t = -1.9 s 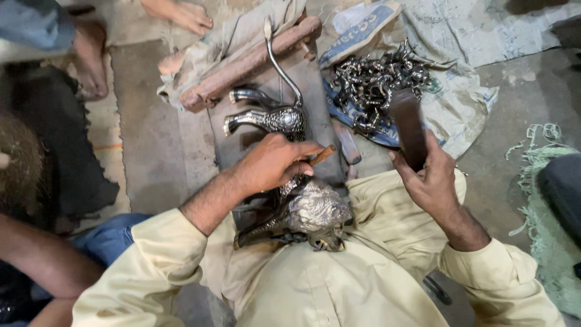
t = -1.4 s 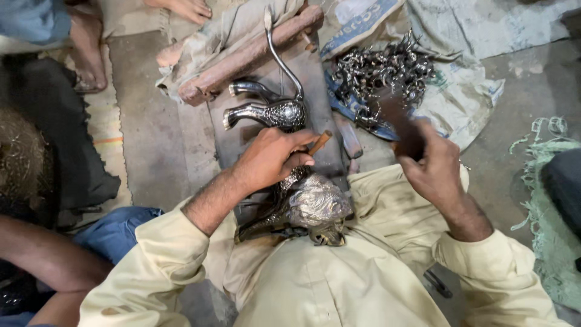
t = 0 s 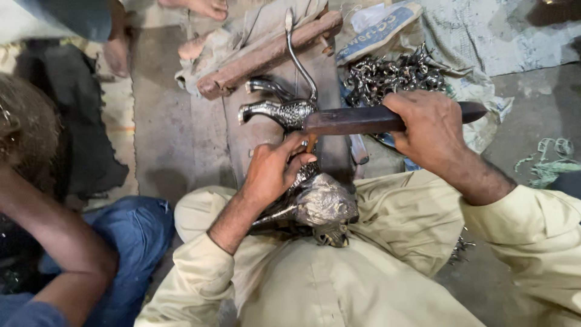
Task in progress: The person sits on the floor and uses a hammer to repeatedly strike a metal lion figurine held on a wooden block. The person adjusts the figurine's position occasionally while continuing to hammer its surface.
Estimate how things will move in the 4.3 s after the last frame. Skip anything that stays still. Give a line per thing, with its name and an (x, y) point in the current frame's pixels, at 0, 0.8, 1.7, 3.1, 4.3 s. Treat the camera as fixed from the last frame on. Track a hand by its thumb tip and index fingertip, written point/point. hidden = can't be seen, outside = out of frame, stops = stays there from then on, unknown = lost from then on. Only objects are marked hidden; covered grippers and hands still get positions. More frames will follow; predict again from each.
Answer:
dark wooden mallet stick: (392, 118) (380, 118) (381, 90) (390, 64) (402, 112)
left hand: (313, 156)/(308, 136) (308, 150)/(303, 128) (309, 155)/(302, 133) (308, 150)/(308, 127) (308, 151)/(310, 120)
right hand: (389, 122)/(388, 111) (383, 136)/(391, 109) (383, 108)/(392, 92) (377, 104)/(390, 92) (407, 120)/(406, 104)

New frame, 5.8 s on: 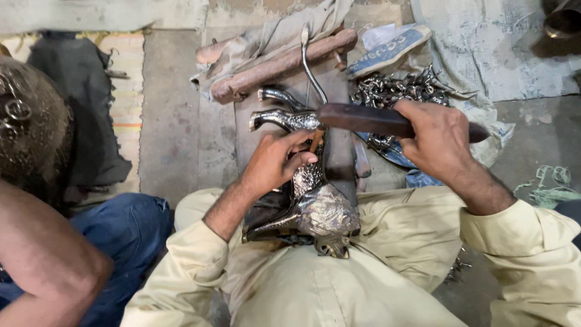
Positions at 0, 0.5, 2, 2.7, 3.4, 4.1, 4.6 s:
dark wooden mallet stick: (399, 124) (402, 133) (397, 100) (399, 142) (388, 116) (401, 130) (384, 140)
small orange-brown chisel: (315, 143) (306, 138) (316, 144) (310, 138) (317, 141) (318, 142) (300, 116)
left hand: (315, 160)/(315, 131) (311, 150)/(310, 125) (314, 158)/(319, 131) (310, 150)/(315, 124) (315, 158)/(321, 131) (315, 160)/(324, 136) (306, 139)/(309, 114)
right hand: (400, 132)/(399, 115) (401, 146)/(391, 121) (396, 131)/(410, 115) (396, 155)/(393, 131) (395, 132)/(400, 118) (405, 138)/(401, 121) (390, 162)/(398, 148)

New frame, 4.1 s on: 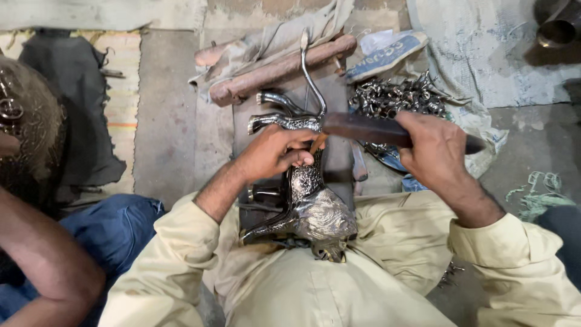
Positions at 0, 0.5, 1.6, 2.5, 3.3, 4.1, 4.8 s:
dark wooden mallet stick: (399, 134) (383, 143) (396, 130) (388, 143) (392, 131) (394, 123) (385, 204)
small orange-brown chisel: (317, 144) (299, 119) (319, 139) (317, 134) (327, 142) (324, 141) (282, 156)
left hand: (314, 163)/(324, 139) (305, 142)/(309, 117) (313, 160)/(322, 136) (316, 157)/(324, 134) (317, 157)/(327, 136) (314, 159)/(326, 135) (293, 173)/(289, 153)
right hand: (403, 141)/(400, 124) (389, 165)/(396, 151) (397, 139)/(397, 124) (391, 158)/(394, 137) (402, 146)/(402, 130) (398, 140)/(407, 129) (371, 208)/(374, 208)

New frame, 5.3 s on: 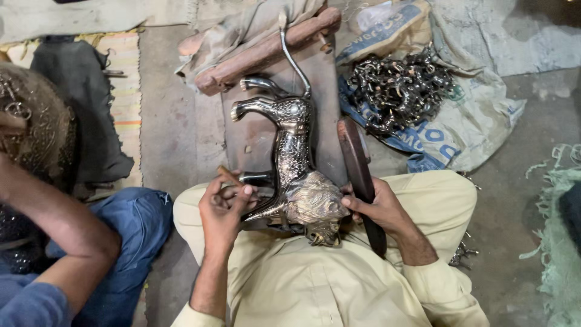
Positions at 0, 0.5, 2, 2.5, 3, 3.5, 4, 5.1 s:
dark wooden mallet stick: (362, 184) (385, 177) (352, 86) (339, 79) (331, 74) (354, 92) (372, 93) (382, 108)
small orange-brown chisel: (231, 177) (271, 150) (276, 150) (279, 154) (280, 153) (281, 152) (288, 152) (291, 152)
left hand: (248, 189)/(240, 172) (286, 161)/(273, 142) (291, 155)/(277, 149) (292, 159)/(277, 152) (293, 163)/(277, 148) (294, 162)/(280, 145) (297, 160)/(285, 150) (296, 164)/(290, 141)
right hand: (344, 201)/(346, 192) (372, 187)/(365, 175) (353, 99)/(338, 79) (352, 93)/(342, 66) (354, 93)/(348, 67) (362, 106)/(350, 87) (374, 107)/(358, 89) (385, 116)/(377, 102)

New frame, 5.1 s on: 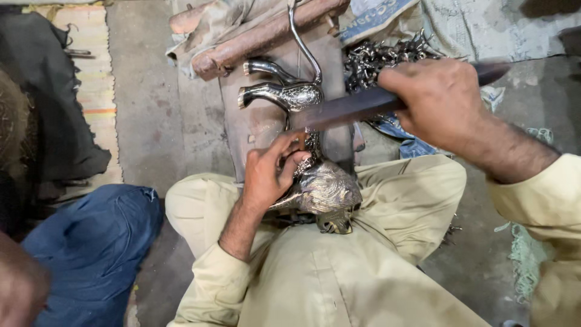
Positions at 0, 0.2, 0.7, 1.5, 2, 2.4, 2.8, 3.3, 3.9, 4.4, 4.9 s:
dark wooden mallet stick: (398, 96) (390, 94) (407, 107) (396, 106) (387, 118) (413, 66) (393, 87) (398, 100) (417, 116) (410, 100) (393, 130)
small orange-brown chisel: (300, 143) (301, 145) (304, 146) (309, 146) (298, 142) (304, 144) (307, 142) (309, 142) (312, 143) (312, 146) (299, 131)
left hand: (306, 155)/(300, 131) (305, 157)/(300, 133) (303, 160)/(303, 137) (295, 157)/(306, 131) (302, 154)/(299, 129) (306, 156)/(308, 130) (308, 156)/(309, 131) (307, 158)/(312, 133) (307, 156)/(310, 133) (303, 156)/(313, 133) (302, 145)/(304, 121)
right hand: (399, 105)/(394, 91) (402, 107)/(398, 85) (405, 110)/(399, 99) (408, 118)/(410, 97) (382, 143)/(393, 120) (387, 97)/(398, 89) (396, 105)/(404, 88) (407, 112)/(405, 93) (415, 120)/(405, 103) (402, 113)/(410, 93) (402, 157)/(410, 135)

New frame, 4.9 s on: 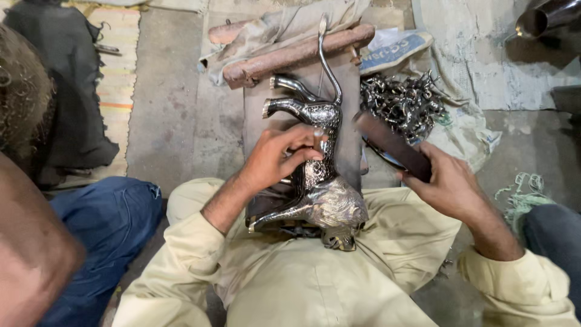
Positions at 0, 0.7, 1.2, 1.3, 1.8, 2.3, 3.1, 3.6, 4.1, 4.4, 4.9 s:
dark wooden mallet stick: (401, 153) (402, 180) (418, 151) (408, 149) (406, 144) (417, 142) (409, 159) (431, 163) (417, 170) (389, 177) (394, 113)
small orange-brown chisel: (317, 141) (335, 137) (341, 148) (341, 147) (338, 152) (338, 150) (341, 152) (344, 157) (343, 159) (307, 135) (295, 147)
left hand: (317, 155)/(323, 133) (331, 154)/(337, 128) (339, 163)/(340, 140) (337, 162)/(340, 139) (333, 164)/(340, 142) (331, 166)/(337, 142) (333, 164)/(340, 146) (331, 165)/(348, 148) (329, 171)/(347, 153) (313, 153)/(310, 128) (304, 156)/(294, 140)
right hand: (407, 179)/(416, 159) (382, 196)/(388, 180) (397, 172)/(412, 159) (412, 172)/(422, 144) (410, 162)/(419, 137) (413, 158)/(425, 137) (414, 171)/(419, 154) (415, 170)/(432, 161) (418, 183)/(424, 160) (384, 203)/(392, 183) (375, 134)/(384, 120)

